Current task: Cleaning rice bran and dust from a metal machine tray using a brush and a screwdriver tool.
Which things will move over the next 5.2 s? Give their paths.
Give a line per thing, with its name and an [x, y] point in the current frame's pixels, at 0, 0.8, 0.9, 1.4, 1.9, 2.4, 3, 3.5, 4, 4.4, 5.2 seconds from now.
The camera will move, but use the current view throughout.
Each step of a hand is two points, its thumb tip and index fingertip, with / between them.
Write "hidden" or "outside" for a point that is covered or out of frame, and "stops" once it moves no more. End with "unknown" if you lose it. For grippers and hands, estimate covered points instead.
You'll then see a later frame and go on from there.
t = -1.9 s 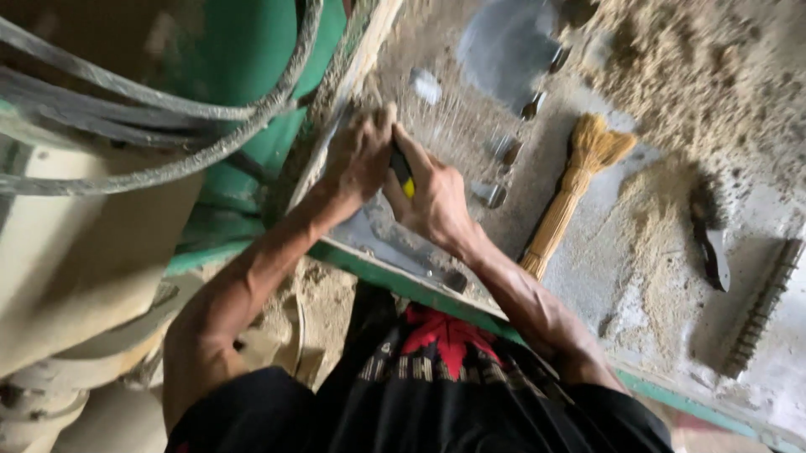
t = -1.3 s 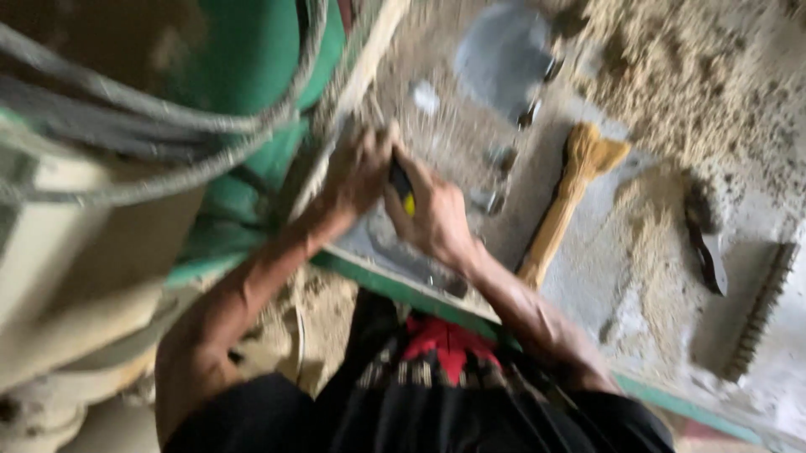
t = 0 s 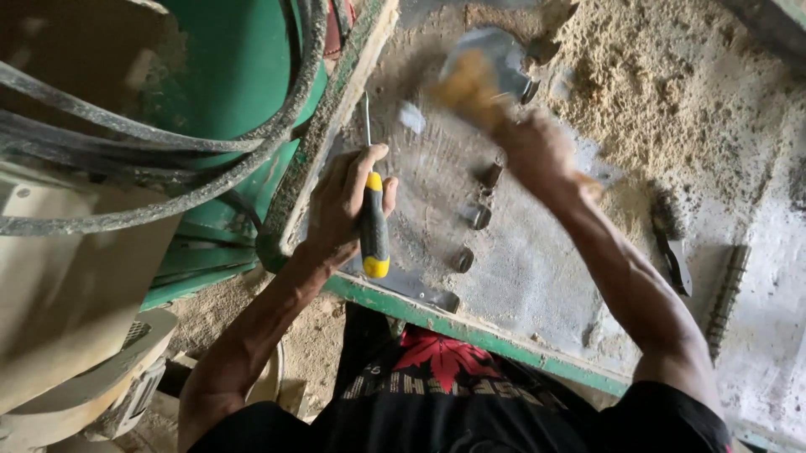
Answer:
yellow and black screwdriver: [373, 201] [377, 205] [377, 205] [379, 205] [378, 209] [382, 209] [488, 129] [504, 129] [503, 121] [505, 120] [491, 142]
straw hand brush: [510, 126] [519, 49] [485, 89] [486, 72] outside [636, 34] [620, 235] [647, 254] stops
left hand: [392, 180]/[379, 146] [398, 185]/[386, 153] [399, 187]/[385, 154] [399, 189]/[389, 155] [401, 194]/[393, 160] [406, 198]/[400, 165] [499, 128]/[510, 105] [511, 120]/[526, 94] [520, 110]/[532, 91] [518, 103]/[528, 91] [498, 127]/[514, 117]
right hand: [500, 139]/[498, 123] [514, 64]/[500, 54] [482, 90]/[467, 80] [495, 70]/[494, 78] [551, 6]/[541, 8] [634, 39]/[630, 38] [583, 241]/[611, 223] [472, 151]/[521, 110] [495, 139]/[532, 96] [499, 135]/[525, 107] [481, 158]/[504, 135]

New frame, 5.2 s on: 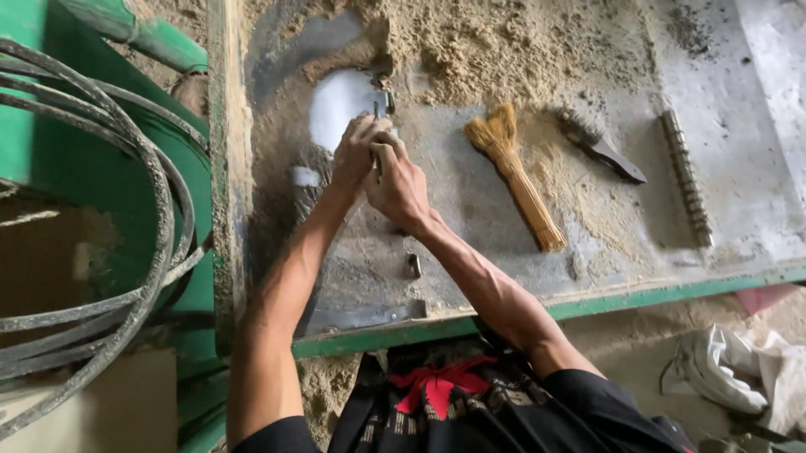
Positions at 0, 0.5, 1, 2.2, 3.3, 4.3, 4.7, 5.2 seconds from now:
yellow and black screwdriver: [378, 154] [382, 142] [384, 163] [379, 139] [383, 134] [381, 132] [380, 152] [383, 131]
left hand: [381, 138]/[386, 123] [388, 128]/[388, 113] [387, 146]/[385, 129] [385, 129]/[382, 120] [389, 125]/[388, 108] [383, 127]/[375, 107] [391, 128]/[380, 118] [389, 122]/[374, 106]
right hand: [373, 171]/[377, 143] [374, 160]/[382, 137] [378, 176]/[380, 151] [371, 164]/[369, 168] [369, 164]/[366, 163] [369, 162]/[366, 162] [371, 177]/[371, 184] [370, 153]/[364, 156]

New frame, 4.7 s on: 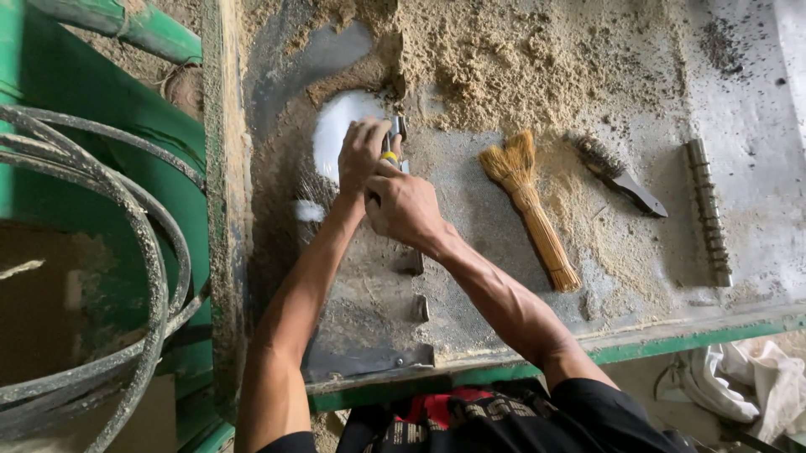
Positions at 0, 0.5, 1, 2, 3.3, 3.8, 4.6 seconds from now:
yellow and black screwdriver: [387, 161] [390, 139] [385, 157] [389, 138] [394, 154] [389, 138] [451, 194]
left hand: [399, 134]/[388, 122] [397, 128]/[382, 110] [395, 127]/[388, 119] [397, 120]/[389, 101] [392, 128]/[396, 142] [386, 113]/[386, 130] [385, 106]/[386, 74]
right hand: [377, 191]/[377, 196] [376, 164]/[370, 167] [371, 188]/[368, 187] [381, 174]/[374, 171] [382, 187]/[377, 187] [379, 175]/[373, 176] [450, 228]/[439, 228]

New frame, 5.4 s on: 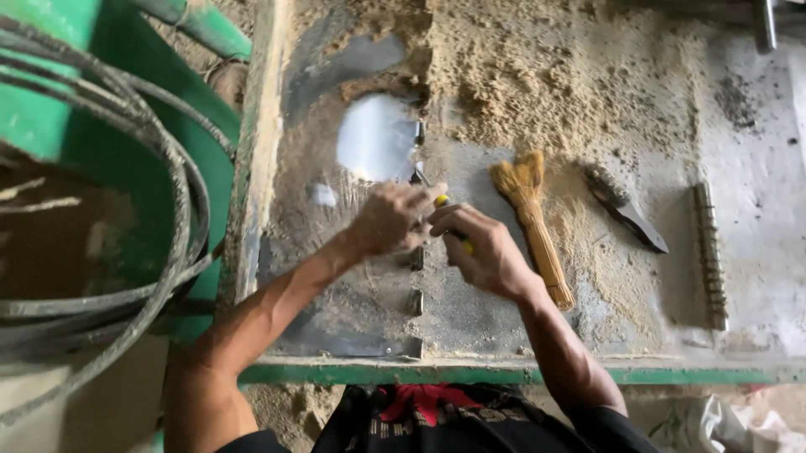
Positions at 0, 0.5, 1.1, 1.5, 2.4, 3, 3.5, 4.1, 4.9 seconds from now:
yellow and black screwdriver: [446, 208] [386, 228] [390, 222] [383, 223] [386, 218] [384, 217] [381, 220] [381, 213] [378, 192]
straw hand brush: [535, 229] [526, 222] [480, 190] [457, 113] [523, 94] [495, 176] [489, 175] [541, 44] [474, 197]
left hand: [429, 204]/[435, 190] [401, 228]/[394, 212] [387, 223]/[387, 201] [383, 218]/[375, 196] [381, 214]/[376, 194] [375, 212]/[376, 196] [376, 214]/[377, 200] [379, 209]/[377, 193] [368, 190]/[370, 178]
right hand: [443, 237]/[432, 230] [515, 240]/[538, 212] [468, 204]/[482, 183] [447, 114]/[442, 117] [492, 100]/[498, 98] [497, 176]/[485, 155] [496, 176]/[481, 160] [550, 52]/[525, 40] [477, 203]/[479, 176]

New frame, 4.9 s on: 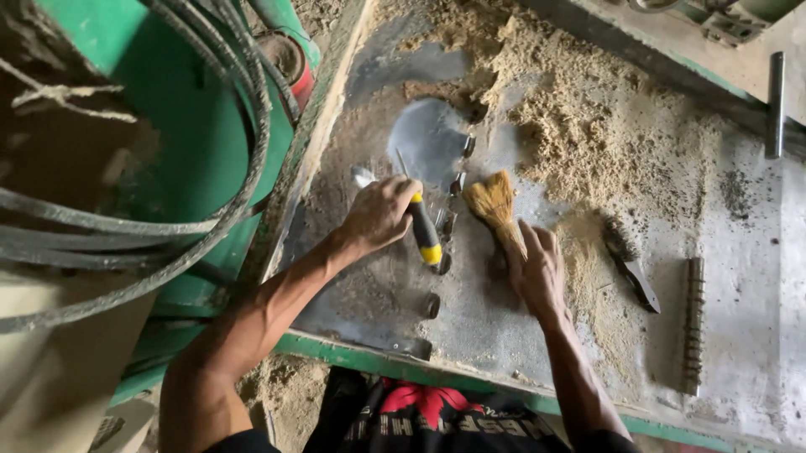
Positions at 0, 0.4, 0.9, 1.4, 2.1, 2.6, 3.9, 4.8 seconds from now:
yellow and black screwdriver: [418, 211] [415, 194] [414, 171] [413, 171] [416, 168] [408, 140] [414, 161] [413, 162]
left hand: [409, 207]/[414, 196] [414, 184]/[415, 169] [411, 169]/[413, 136] [409, 153]/[412, 120] [416, 149]/[417, 123] [404, 121]/[408, 95] [410, 139]/[409, 117] [415, 133]/[413, 112]
right hand: [507, 246]/[515, 222] [405, 230]/[421, 184] [408, 187]/[424, 153] [410, 186]/[419, 145] [410, 190]/[422, 151] [408, 152]/[417, 117] [408, 180]/[422, 142] [409, 180]/[424, 141]

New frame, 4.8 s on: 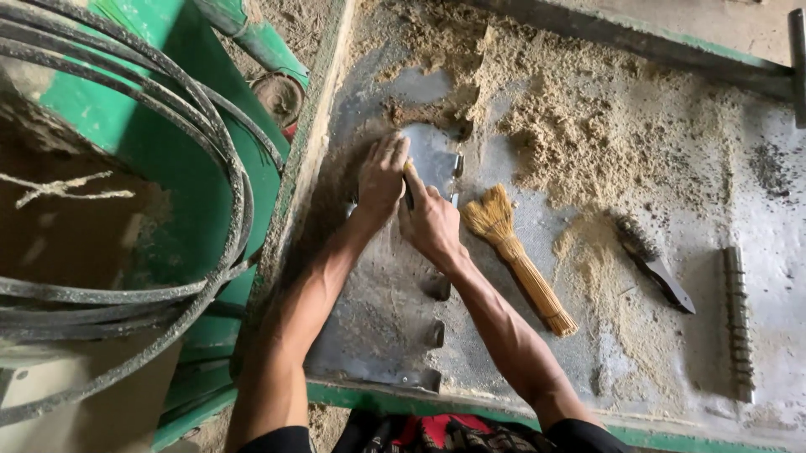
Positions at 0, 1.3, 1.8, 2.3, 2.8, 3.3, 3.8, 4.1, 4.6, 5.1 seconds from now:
yellow and black screwdriver: [408, 185] [403, 166] [409, 187] [414, 183] [415, 177] [416, 184] [413, 197] [411, 186] [418, 192] [414, 169]
left hand: [407, 156]/[403, 136] [394, 139]/[399, 120] [405, 158]/[402, 139] [408, 156]/[408, 136] [412, 152]/[412, 129] [414, 162]/[392, 127] [420, 184]/[417, 170] [411, 170]/[412, 158] [417, 179]/[417, 166] [414, 160]/[413, 142]
right hand: [405, 203]/[413, 164] [400, 180]/[406, 143] [405, 202]/[410, 166] [410, 195]/[416, 162] [412, 188]/[417, 155] [416, 195]/[422, 162] [409, 208]/[414, 180] [406, 193]/[414, 165] [415, 203]/[417, 176] [411, 180]/[412, 151]

